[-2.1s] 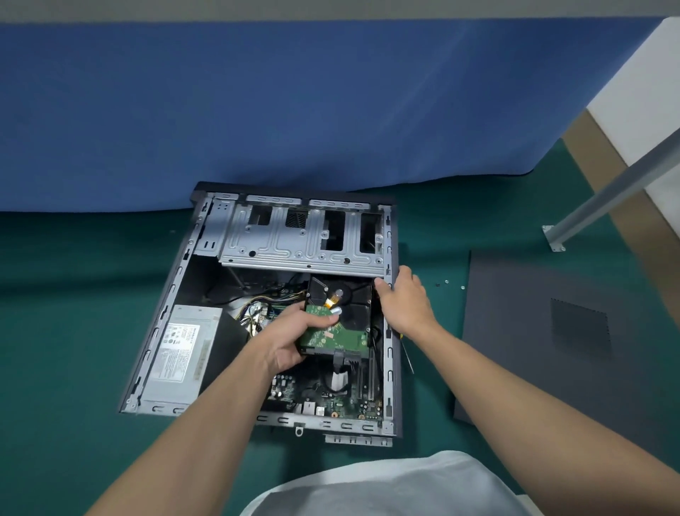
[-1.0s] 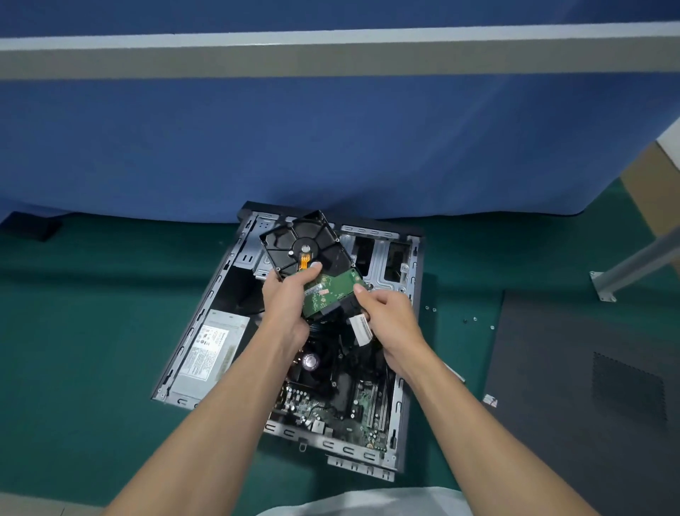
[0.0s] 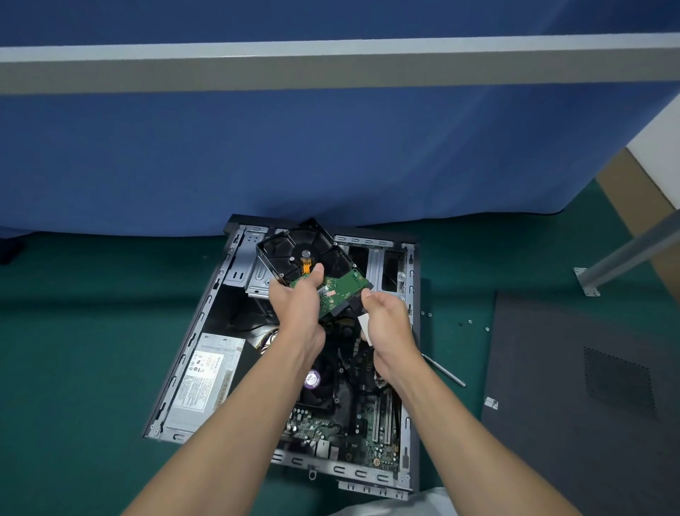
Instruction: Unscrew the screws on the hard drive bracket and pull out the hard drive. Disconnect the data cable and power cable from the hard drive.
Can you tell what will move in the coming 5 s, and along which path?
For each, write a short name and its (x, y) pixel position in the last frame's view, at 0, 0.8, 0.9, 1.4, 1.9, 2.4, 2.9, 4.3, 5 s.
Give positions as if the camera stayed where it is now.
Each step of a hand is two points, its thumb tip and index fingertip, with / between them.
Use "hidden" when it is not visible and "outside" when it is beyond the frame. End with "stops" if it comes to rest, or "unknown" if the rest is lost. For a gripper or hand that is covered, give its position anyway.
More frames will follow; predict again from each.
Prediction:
hard drive with green circuit board: (313, 269) (311, 256) (312, 257) (314, 248) (481, 277) (539, 376) (536, 379) stops
short black SATA data cable with white tag: (363, 326) (355, 342) (354, 345) (348, 357) (347, 349) (347, 349) hidden (291, 282) (330, 385)
left hand: (324, 267)/(304, 274) (322, 257)/(303, 254) (326, 257)/(303, 258) (325, 245)/(305, 239) (470, 252)/(483, 266) (440, 332)/(427, 292) (418, 349)/(387, 331) (323, 325)/(319, 327) (332, 360)/(365, 339)
right hand: (363, 287)/(354, 307) (339, 288)/(339, 314) (342, 290)/(341, 313) (331, 317)/(333, 344) (465, 292)/(495, 262) (513, 388)/(576, 358) (504, 379)/(559, 364) (354, 361)/(364, 320) (354, 407)/(354, 392)

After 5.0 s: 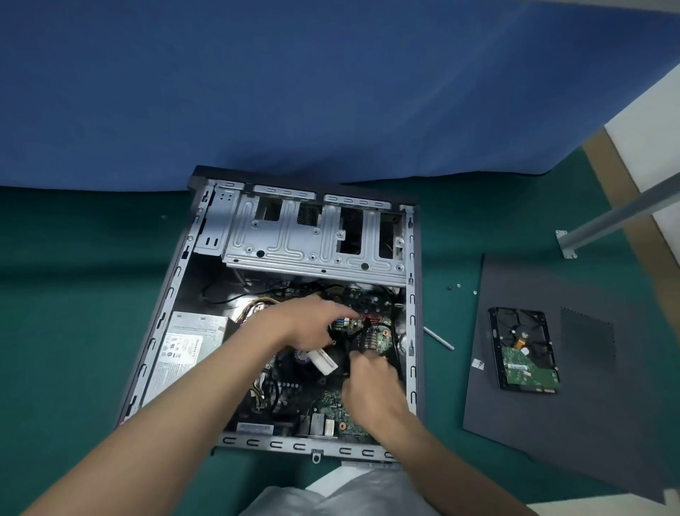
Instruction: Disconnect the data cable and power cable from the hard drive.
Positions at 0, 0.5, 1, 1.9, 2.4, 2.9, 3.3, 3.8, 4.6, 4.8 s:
short black SATA data cable with white tag: (324, 360) (319, 399) (347, 392) (351, 391) (349, 390) (344, 387) (377, 331) (455, 262) (565, 310) (554, 321)
left hand: (327, 334)/(360, 309) (341, 362)/(355, 346) (339, 356)/(349, 340) (339, 355)/(348, 343) (339, 353)/(348, 342) (340, 354)/(348, 340) (370, 323)/(362, 295) (383, 264)/(378, 260) (445, 314)/(444, 279) (445, 315)/(438, 293)
right hand: (351, 381)/(350, 364) (346, 336)/(361, 301) (368, 313)/(359, 312) (365, 310)/(359, 310) (354, 322)/(355, 323) (358, 313)/(352, 306) (378, 258)/(383, 237) (537, 272)/(559, 273) (533, 329)/(528, 333) (520, 338)/(519, 344)

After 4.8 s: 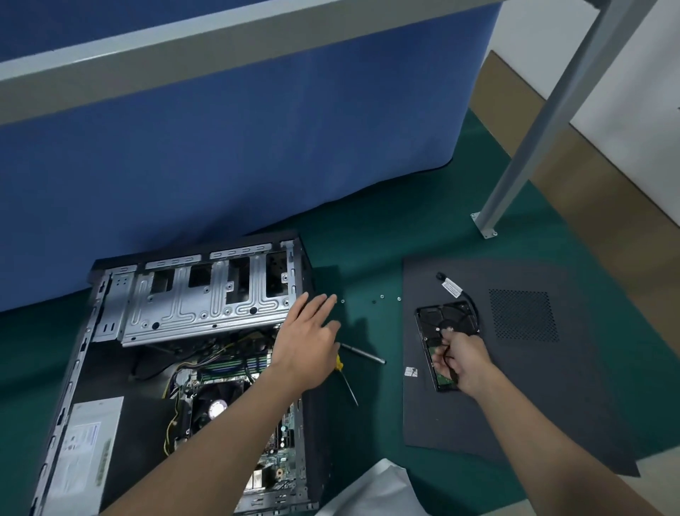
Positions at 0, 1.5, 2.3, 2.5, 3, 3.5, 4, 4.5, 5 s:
short black SATA data cable with white tag: (472, 309) (470, 293) stops
long black SATA power cable: hidden (253, 354) (230, 343) (233, 343) (235, 339) (238, 338) (245, 333) (242, 335) (242, 342)
left hand: (343, 336)/(340, 315) (218, 372)/(218, 349) (224, 362)/(230, 369) (218, 365)/(223, 371) (224, 363)/(226, 360) stops
right hand: (443, 334)/(440, 342) (245, 366)/(254, 374) (232, 342)/(239, 337) (240, 341)/(239, 333) (244, 342)/(240, 336) (249, 342)/(245, 339) (249, 337)/(248, 329) (246, 339)/(244, 329) (238, 343)/(244, 337)

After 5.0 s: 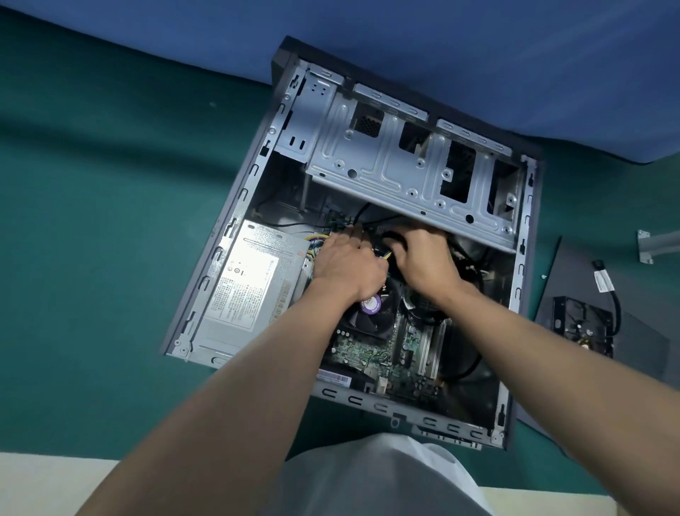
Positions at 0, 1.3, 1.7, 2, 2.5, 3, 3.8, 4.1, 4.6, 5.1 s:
long black SATA power cable: (391, 238) (679, 211) (549, 221) (435, 225) (471, 194) (658, 205) (600, 314) (598, 310) (578, 299) (636, 331)
left hand: (378, 252)/(359, 248) outside outside (519, 173)/(511, 225) (431, 126)/(446, 168) (594, 252)/(577, 262) (616, 321)/(658, 327) (532, 269)/(535, 237) (534, 273)/(523, 261) (554, 272)/(549, 238)
right hand: (392, 238)/(391, 234) outside (525, 242)/(541, 241) (430, 250)/(437, 259) (499, 208)/(498, 235) outside (627, 331)/(631, 337) (642, 321)/(640, 314) (587, 329)/(649, 300) (507, 328)/(501, 319)

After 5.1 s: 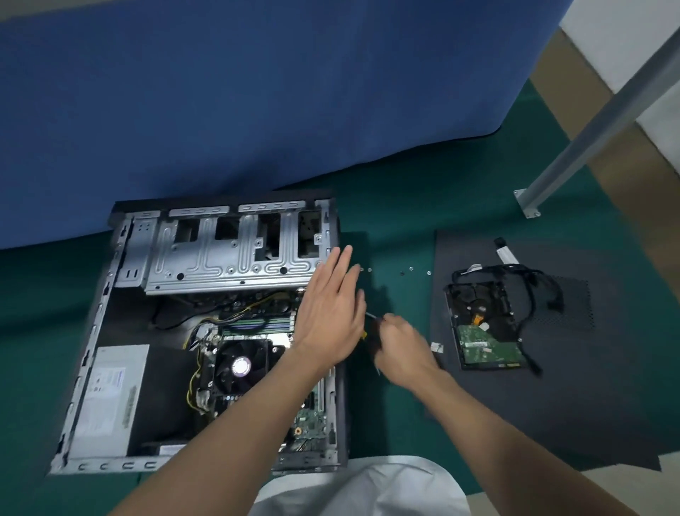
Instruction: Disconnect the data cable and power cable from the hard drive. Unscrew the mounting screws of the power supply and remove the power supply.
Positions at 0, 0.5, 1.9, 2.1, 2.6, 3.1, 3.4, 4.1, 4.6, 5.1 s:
yellow-handled screwdriver: (365, 337) (362, 331) outside outside outside outside outside outside outside outside
left hand: (359, 287)/(353, 258) (349, 317)/(349, 289) (105, 455)/(105, 490) (101, 456)/(112, 485) (108, 456)/(136, 477) (108, 456)/(133, 481) (105, 456)/(134, 478) (133, 495)/(130, 489) (131, 487)/(129, 490) (126, 496)/(124, 496)
right hand: (381, 341)/(377, 333) (368, 328)/(373, 306) outside outside outside outside outside outside outside outside

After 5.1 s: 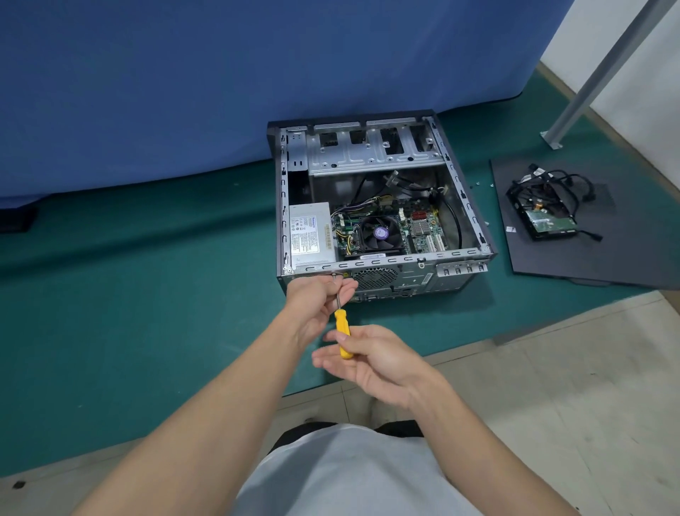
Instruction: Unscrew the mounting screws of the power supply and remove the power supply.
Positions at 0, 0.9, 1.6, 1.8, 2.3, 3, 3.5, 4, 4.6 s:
yellow-handled screwdriver: (341, 319) (339, 323) (341, 324) (342, 323) (343, 324) (339, 325) (347, 316) (348, 319) (422, 259)
left hand: (342, 287)/(344, 283) (338, 287)/(341, 283) (339, 289)/(338, 283) (341, 289)/(342, 283) (344, 290)/(339, 284) (337, 281)/(340, 284) (335, 265)/(341, 280) (341, 279)/(342, 282) (386, 262)/(392, 261)
right hand: (331, 334)/(326, 338) (329, 341)/(324, 343) (332, 340)/(334, 343) (330, 337)/(327, 338) (331, 336)/(333, 331) (331, 330)/(328, 331) (340, 315)/(338, 334) (342, 320)/(349, 324) (391, 256)/(390, 262)

